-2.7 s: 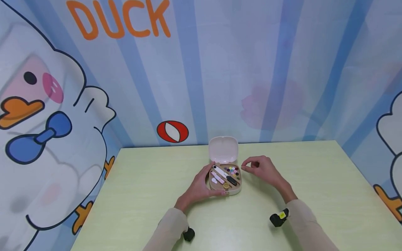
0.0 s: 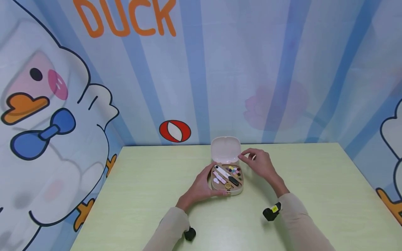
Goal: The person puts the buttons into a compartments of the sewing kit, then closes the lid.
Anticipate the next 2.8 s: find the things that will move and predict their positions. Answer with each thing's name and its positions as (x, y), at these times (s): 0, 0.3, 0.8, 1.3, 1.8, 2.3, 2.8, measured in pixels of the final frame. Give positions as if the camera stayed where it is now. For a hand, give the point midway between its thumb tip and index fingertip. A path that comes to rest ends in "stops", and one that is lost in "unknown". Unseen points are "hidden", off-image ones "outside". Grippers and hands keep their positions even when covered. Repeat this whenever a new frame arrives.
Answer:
pale pink sewing kit lid: (225, 150) (225, 150) (226, 154) (227, 166) (227, 173) stops
right hand: (236, 154) (236, 144) (236, 148) (233, 164) (232, 172) stops

